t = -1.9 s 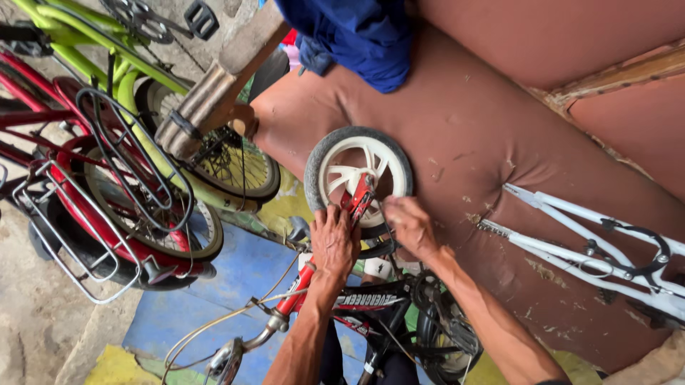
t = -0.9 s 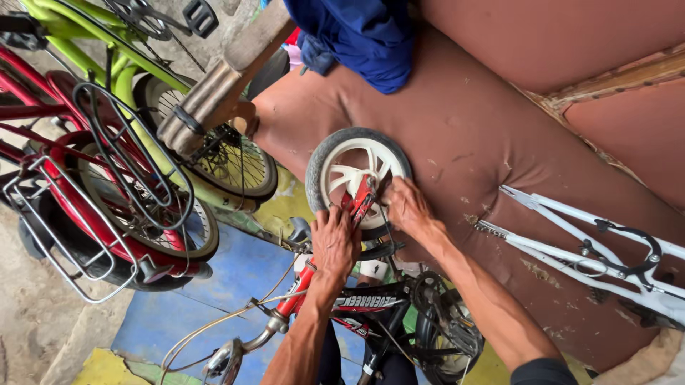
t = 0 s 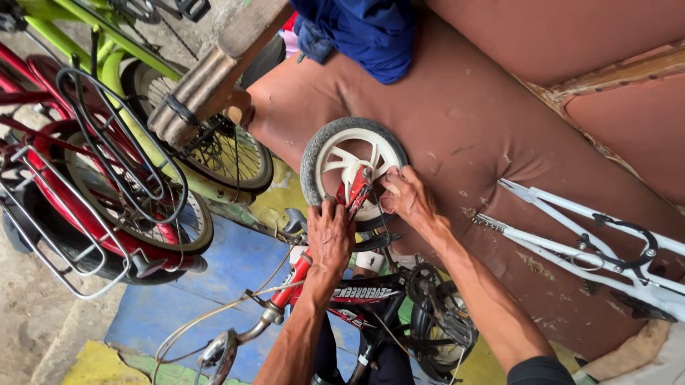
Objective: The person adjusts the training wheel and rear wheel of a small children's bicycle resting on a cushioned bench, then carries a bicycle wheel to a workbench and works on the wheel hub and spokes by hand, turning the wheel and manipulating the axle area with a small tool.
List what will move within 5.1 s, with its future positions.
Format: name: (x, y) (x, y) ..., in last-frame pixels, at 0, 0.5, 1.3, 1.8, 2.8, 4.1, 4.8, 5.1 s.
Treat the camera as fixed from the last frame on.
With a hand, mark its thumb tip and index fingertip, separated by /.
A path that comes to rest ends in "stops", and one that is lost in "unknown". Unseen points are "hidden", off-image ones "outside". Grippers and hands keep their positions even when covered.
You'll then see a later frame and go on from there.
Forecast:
small pink rag: (387, 184) hidden hidden hidden (383, 200) hidden hidden hidden
right hand: (393, 190)/(386, 176) (392, 191)/(386, 179) (399, 156)/(394, 151) (387, 158)/(381, 151) (386, 207)/(383, 208) (385, 172)/(379, 162) (375, 196)/(374, 186) (384, 169)/(378, 163)

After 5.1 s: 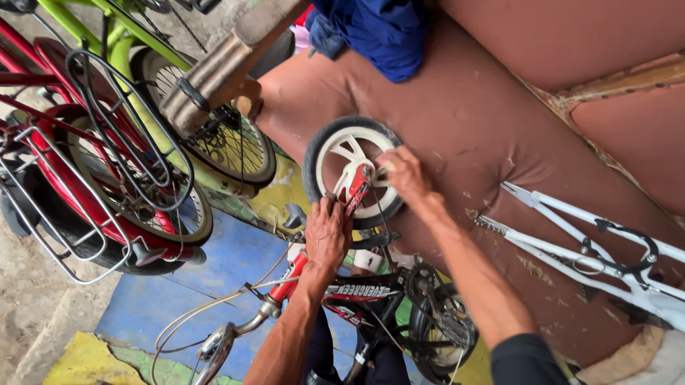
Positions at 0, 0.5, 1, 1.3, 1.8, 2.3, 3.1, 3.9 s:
small pink rag: hidden hidden hidden (390, 154) (400, 215) (382, 195) (395, 146) (383, 175)
right hand: (389, 168)/(382, 161) (395, 140)/(387, 130) (392, 205)/(379, 198) (399, 156)/(390, 152) (399, 200)/(387, 191) (382, 207)/(378, 203) (390, 160)/(387, 157) (388, 170)/(379, 166)

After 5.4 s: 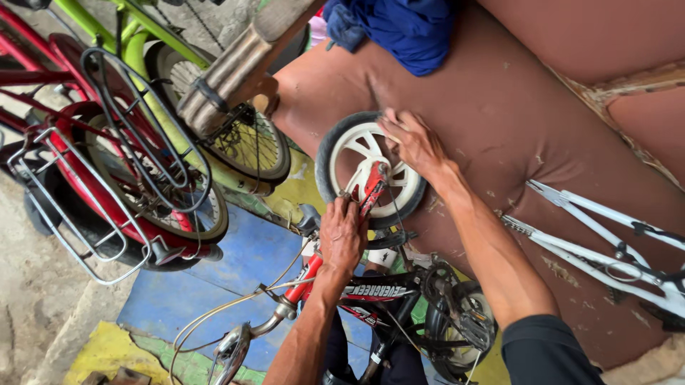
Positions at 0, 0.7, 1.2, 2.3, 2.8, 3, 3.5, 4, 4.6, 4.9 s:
small pink rag: (390, 120) (410, 224) hidden (425, 299) (431, 293) (440, 309) (427, 289) (413, 271) (390, 280) (378, 289)
left hand: (366, 217)/(358, 203) (357, 223)/(351, 196) (369, 283)/(363, 260) (359, 284)/(352, 255) (357, 284)/(349, 258) (357, 286)/(350, 261) (356, 288)/(352, 259) (357, 287)/(354, 259) (371, 288)/(364, 263) (370, 277)/(370, 272)
right hand: (392, 134)/(382, 125) (414, 234)/(404, 225) (399, 311)/(392, 283) (432, 300)/(441, 289) (427, 293)/(431, 286) (440, 305)/(443, 297) (436, 285)/(437, 273) (410, 281)/(415, 265) (388, 297)/(391, 276) (388, 293)/(386, 283)

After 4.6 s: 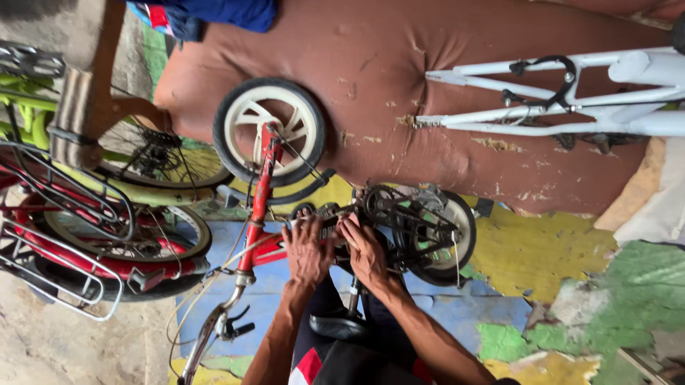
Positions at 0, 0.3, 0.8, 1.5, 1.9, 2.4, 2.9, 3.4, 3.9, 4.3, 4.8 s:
small pink rag: (349, 221) (349, 234) (366, 237) (356, 211) (356, 228) hidden hidden hidden hidden hidden hidden
left hand: (334, 235)/(319, 216) (329, 227)/(328, 221) (352, 208)/(358, 201) (355, 219)/(354, 209) (364, 214)/(363, 207) (322, 243)/(316, 214) (324, 244)/(316, 241) (336, 240)/(331, 225) (337, 242)/(331, 230) (339, 244)/(332, 233) (333, 247)/(331, 232)
right hand: (354, 237)/(348, 217) (357, 234)/(355, 226) (377, 240)/(390, 230) (351, 245)/(367, 218) (347, 239)/(371, 214) (319, 247)/(325, 215) (322, 244)/(318, 228) (396, 220)/(392, 211) (443, 238)/(439, 222) (422, 249)/(417, 241) (455, 238)/(454, 230)

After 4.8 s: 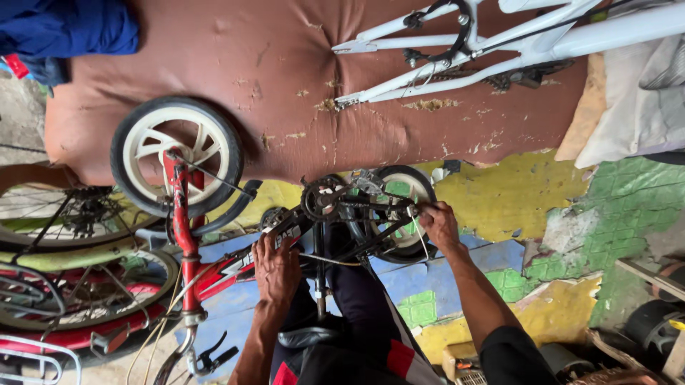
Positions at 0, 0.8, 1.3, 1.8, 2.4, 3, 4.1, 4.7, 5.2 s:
left hand: (296, 252)/(290, 237) (299, 262)/(291, 248) (372, 259)/(356, 242) (365, 259)/(354, 250) (366, 249)/(356, 253) stops
right hand: (419, 208)/(417, 199) (406, 174)/(410, 177) (426, 203)/(422, 214) (450, 213)/(451, 217) (437, 181)/(441, 177) (432, 188)/(441, 189) (417, 174)/(420, 173) (419, 174)/(420, 168) (431, 192)/(436, 184)

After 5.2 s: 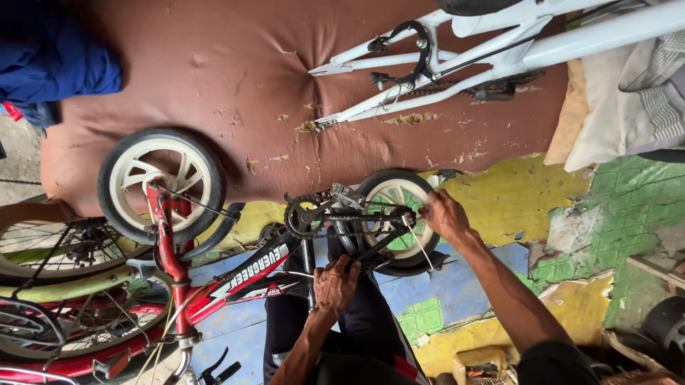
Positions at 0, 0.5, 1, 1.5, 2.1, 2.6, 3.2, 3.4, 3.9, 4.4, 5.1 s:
small red and black children's bicycle: (267, 261) (266, 260) (269, 258) (271, 256) (272, 254) (278, 246) (277, 246) (279, 242) (271, 244) (255, 262) (308, 371)
small pink rag: hidden hidden (417, 214) (402, 213) (335, 251) (329, 284) (263, 287) (321, 305) hidden hidden hidden
left hand: (357, 263)/(350, 267) (358, 262)/(350, 265) (362, 265)/(350, 257) (317, 303)/(309, 291) (270, 375)/(266, 370) (247, 362)/(225, 377) (226, 360)/(221, 361) (226, 363)/(222, 362) (220, 380)/(203, 377) outside outside
right hand: (422, 202)/(426, 195) (416, 199)/(423, 195) (424, 207)/(424, 202) (398, 226)/(392, 220) (342, 260)/(333, 257) (332, 278)/(324, 272) (274, 291)/(263, 285) (318, 300)/(321, 301) (323, 337)/(336, 309) (324, 312)/(347, 288) (406, 332)/(408, 309)

